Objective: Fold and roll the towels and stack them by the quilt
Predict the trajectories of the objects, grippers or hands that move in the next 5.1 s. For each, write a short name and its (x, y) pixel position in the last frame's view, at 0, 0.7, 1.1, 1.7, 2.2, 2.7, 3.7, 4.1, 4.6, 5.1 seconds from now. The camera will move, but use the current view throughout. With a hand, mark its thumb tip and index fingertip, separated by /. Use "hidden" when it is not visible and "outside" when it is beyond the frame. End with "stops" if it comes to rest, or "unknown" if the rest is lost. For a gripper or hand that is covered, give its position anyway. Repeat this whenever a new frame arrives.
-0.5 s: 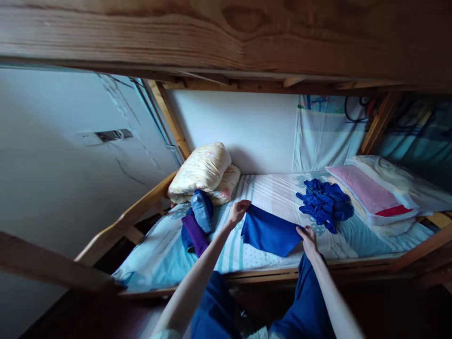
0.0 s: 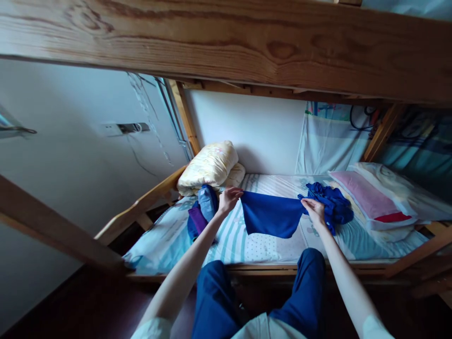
blue towel: (272, 214) (272, 239) (268, 232) (266, 217) (266, 232) (266, 234) stops
left hand: (243, 192)/(242, 191) (239, 219)/(238, 220) (245, 203)/(242, 205) (244, 227)/(245, 226) (246, 248)/(246, 249) (244, 254)/(245, 254) (252, 221)/(251, 223) (253, 214)/(252, 216) (252, 216)/(250, 215) (257, 221)/(253, 215)
right hand: (300, 200)/(301, 199) (302, 222)/(303, 221) (289, 205)/(292, 204) (283, 225)/(283, 225) (285, 246)/(285, 248) (285, 253)/(285, 255) (281, 231)/(280, 230) (281, 221)/(280, 218) (280, 217)/(280, 215) (272, 221)/(275, 214)

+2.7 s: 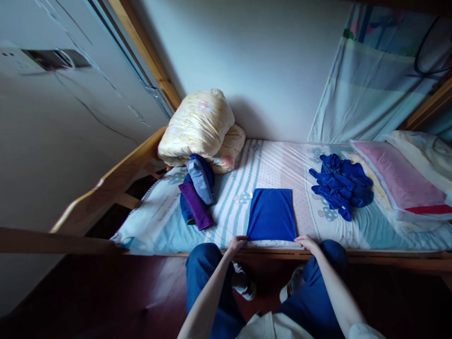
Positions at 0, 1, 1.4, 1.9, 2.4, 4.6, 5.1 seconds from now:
left hand: (248, 239)/(248, 239) (255, 201)/(255, 202) (256, 192)/(255, 192) (256, 193)/(253, 191) (261, 200)/(256, 192) unknown
right hand: (293, 240)/(293, 242) (288, 212)/(287, 210) (289, 200)/(288, 196) (288, 196)/(287, 192) (279, 200)/(282, 191) (296, 239)/(297, 242) (297, 243)/(294, 238)

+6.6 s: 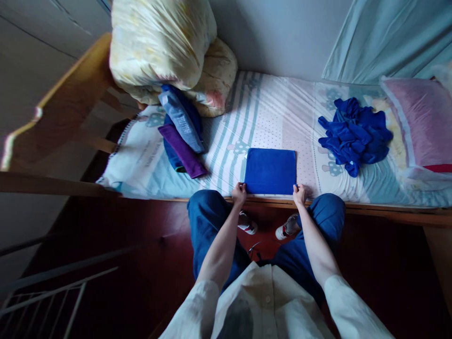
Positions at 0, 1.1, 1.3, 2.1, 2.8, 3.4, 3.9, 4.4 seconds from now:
left hand: (244, 183)/(245, 186) (248, 194)/(254, 182) (248, 191)/(255, 182) (245, 199)/(253, 194) (246, 184)/(247, 183) (246, 184)/(247, 185) (244, 185)/(243, 180) (249, 193)/(255, 183)
right hand: (294, 184)/(294, 186) (290, 194)/(287, 184) (290, 192)/(285, 184) (294, 201)/(290, 200) (292, 187)/(292, 185) (294, 185)/(293, 190) (298, 188)/(297, 186) (290, 196)/(288, 185)

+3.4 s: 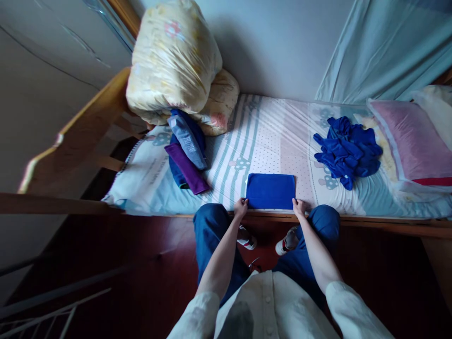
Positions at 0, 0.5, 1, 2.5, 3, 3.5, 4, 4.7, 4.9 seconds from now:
left hand: (246, 198)/(247, 200) (244, 199)/(244, 194) (249, 208)/(255, 197) (246, 211)/(251, 202) (245, 200)/(246, 199) (243, 198)/(244, 201) (253, 204)/(253, 196) (248, 207)/(255, 198) (247, 213)/(254, 204)
right hand: (292, 198)/(292, 203) (296, 201)/(295, 200) (289, 209)/(287, 199) (293, 209)/(289, 204) (291, 200)/(292, 201) (292, 197)/(293, 203) (289, 202)/(287, 196) (292, 204)/(285, 199) (294, 209)/(287, 205)

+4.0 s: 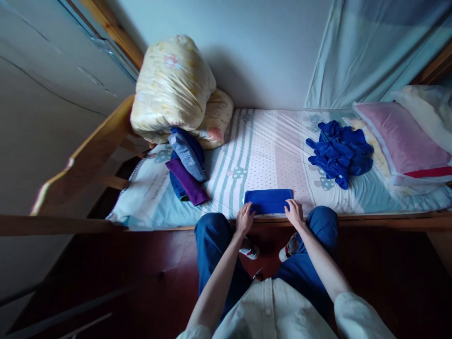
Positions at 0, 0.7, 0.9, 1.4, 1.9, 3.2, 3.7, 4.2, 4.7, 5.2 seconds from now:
blue towel: (268, 202) (269, 201) (270, 204) (270, 205) (270, 205) (269, 196) (231, 179) (202, 170) (194, 174) (200, 173)
left hand: (252, 210)/(252, 203) (247, 214)/(254, 205) (247, 220)/(253, 211) (245, 216)/(249, 206) (245, 205)/(245, 203) (254, 197)/(253, 187) (227, 186)/(218, 173) (211, 180)/(205, 177) unknown
right hand: (286, 206)/(284, 200) (290, 208)/(283, 203) (292, 212)/(286, 208) (293, 209)/(290, 203) (291, 202)/(292, 199) (261, 200)/(264, 180) (210, 176)/(218, 168) (174, 171)/(183, 162) (172, 177)/(179, 167) (173, 177)/(180, 165)

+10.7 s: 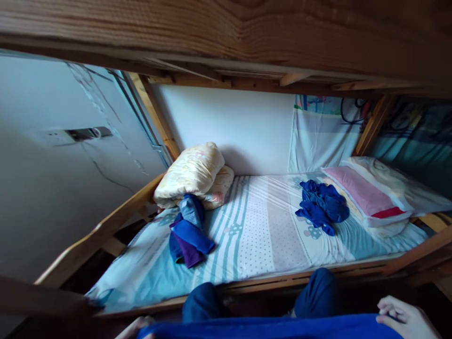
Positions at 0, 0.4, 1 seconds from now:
blue towel: (268, 329) (271, 325) (261, 274)
right hand: (374, 312)/(378, 311) (375, 294)/(371, 298) (371, 268)/(365, 268)

